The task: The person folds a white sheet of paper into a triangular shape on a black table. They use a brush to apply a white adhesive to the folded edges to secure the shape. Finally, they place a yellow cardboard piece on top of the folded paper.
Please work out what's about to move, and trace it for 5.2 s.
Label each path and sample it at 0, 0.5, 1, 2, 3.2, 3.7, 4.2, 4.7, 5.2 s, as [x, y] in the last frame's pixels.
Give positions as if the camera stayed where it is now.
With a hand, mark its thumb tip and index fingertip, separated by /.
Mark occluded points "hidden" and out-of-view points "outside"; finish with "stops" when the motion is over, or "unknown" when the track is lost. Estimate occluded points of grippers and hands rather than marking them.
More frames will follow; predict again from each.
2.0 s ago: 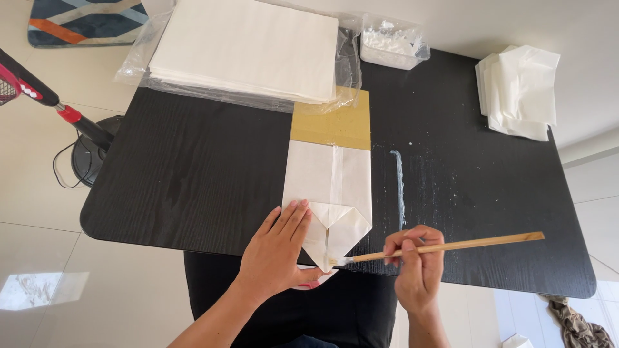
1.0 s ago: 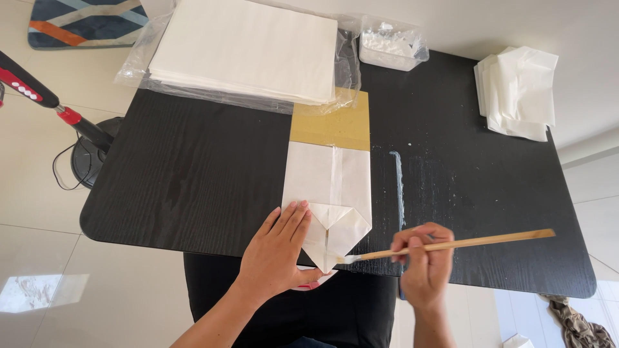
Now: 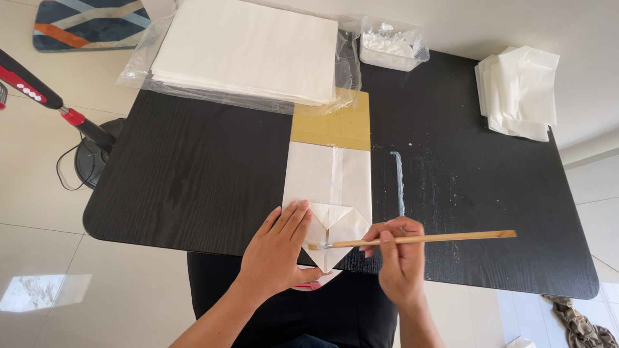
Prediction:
wooden glue brush: [413, 240] [467, 246] [424, 236] [438, 246] [451, 231] [468, 48] [444, 57] [428, 63] [428, 63]
folded white paper bag: [329, 199] [329, 199] [328, 200] [330, 199] [329, 198] [332, 192] stops
right hand: [390, 233]/[389, 228] [434, 239]/[435, 233] [398, 231]/[399, 225] [407, 240]/[408, 234] [416, 229]/[414, 227] [449, 42]/[450, 42] [430, 55]/[431, 52] [416, 110]/[432, 98] [334, 242]/[346, 198]

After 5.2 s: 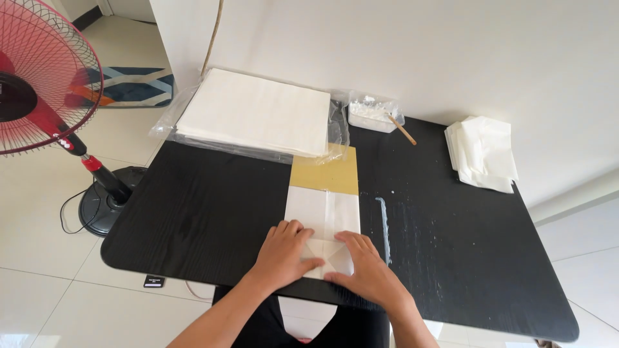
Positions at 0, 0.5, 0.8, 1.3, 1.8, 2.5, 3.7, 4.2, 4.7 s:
folded white paper bag: [323, 230] [320, 233] [312, 257] [302, 285] [306, 280] [304, 331] [287, 258] [288, 263] [288, 266]
yellow cardboard template: [325, 174] [324, 176] [323, 189] [315, 207] [326, 201] [313, 263] [348, 226] [342, 238] [321, 196]
left hand: [323, 263]/[311, 235] [318, 264]/[321, 258] [307, 308]/[307, 290] [297, 341]/[293, 325] outside/[300, 313] [296, 296]/[289, 264] [284, 260]/[281, 279] unknown
right hand: [326, 276]/[336, 236] [322, 276]/[327, 265] [308, 322]/[312, 296] [321, 199]/[338, 184] [344, 185]/[365, 181] [320, 239]/[331, 225] [401, 187]/[426, 216] [356, 178]/[373, 187] [367, 197]/[345, 194]

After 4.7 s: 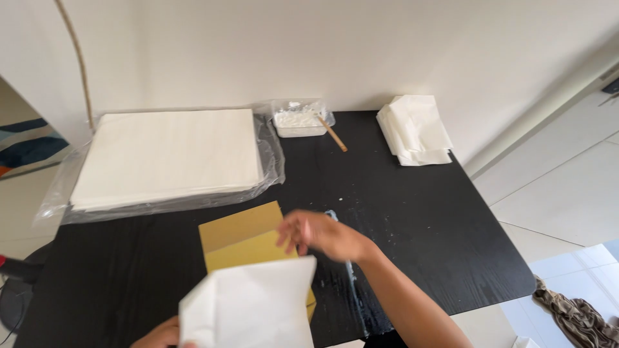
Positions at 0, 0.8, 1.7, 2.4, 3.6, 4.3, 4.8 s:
folded white paper bag: [253, 307] [424, 135] stops
yellow cardboard template: [250, 246] [234, 250] [262, 269] outside [254, 265] [267, 253] [256, 269]
white paper sheet: [171, 155] [171, 155] [171, 155] [171, 155] [171, 155] [173, 152] [144, 228]
left hand: [210, 342]/[215, 332] [221, 283]/[224, 270] [247, 319]/[214, 277] outside/[193, 299] [260, 266]/[236, 240] [179, 188]/[192, 193] [146, 281]/[136, 288]
right hand: [299, 236]/[279, 231] [448, 128]/[455, 130] [400, 196]/[414, 173] [338, 333]/[337, 291] [292, 334]/[294, 315] [307, 319]/[305, 307] [291, 318]/[303, 318]

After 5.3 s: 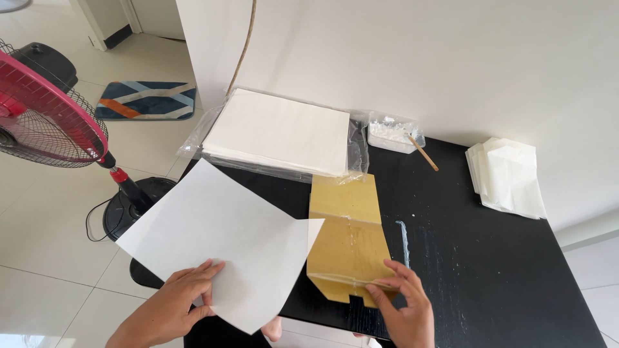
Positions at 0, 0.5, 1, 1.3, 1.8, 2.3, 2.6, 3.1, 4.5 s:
yellow cardboard template: [346, 237] [350, 236] [339, 243] [338, 245] [338, 238] [337, 236] [336, 233] stops
white paper sheet: [221, 242] [240, 264] [273, 266] [278, 264] [290, 264] [291, 264] [290, 261] [290, 261] [289, 267]
left hand: [214, 308]/[209, 296] [241, 347]/[228, 332] [287, 306]/[291, 275] [287, 292]/[291, 270] [286, 281]/[286, 259] [290, 283]/[290, 258] [286, 279]/[291, 256] [285, 279]/[287, 250] [287, 278]/[292, 255]
right hand: [370, 287]/[370, 284] [373, 281]/[373, 277] [351, 300]/[353, 300] [347, 302]/[351, 299] [348, 294]/[353, 291] [346, 289]/[352, 286] [345, 290]/[350, 289] [345, 290]/[351, 292] [343, 286]/[351, 289]

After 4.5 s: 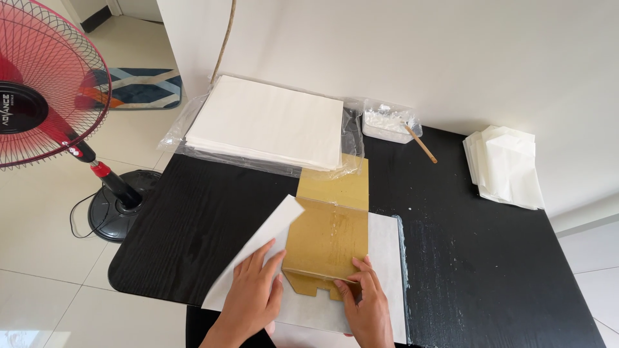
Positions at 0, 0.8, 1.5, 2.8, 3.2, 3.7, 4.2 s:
yellow cardboard template: [330, 226] [349, 222] stops
white paper sheet: [281, 266] [325, 266] [324, 263] [323, 268] stops
left hand: [279, 278]/[284, 254] [314, 255]/[299, 221] [317, 245]/[303, 211] [323, 235]/[304, 206] [327, 236]/[308, 207] [342, 249]/[312, 211] outside/[326, 302]
right hand: [338, 284]/[347, 287] [335, 302]/[347, 295] [343, 299]/[340, 291] [343, 268]/[355, 276] [331, 235]/[358, 245] [334, 231]/[360, 249] [333, 230]/[361, 247]

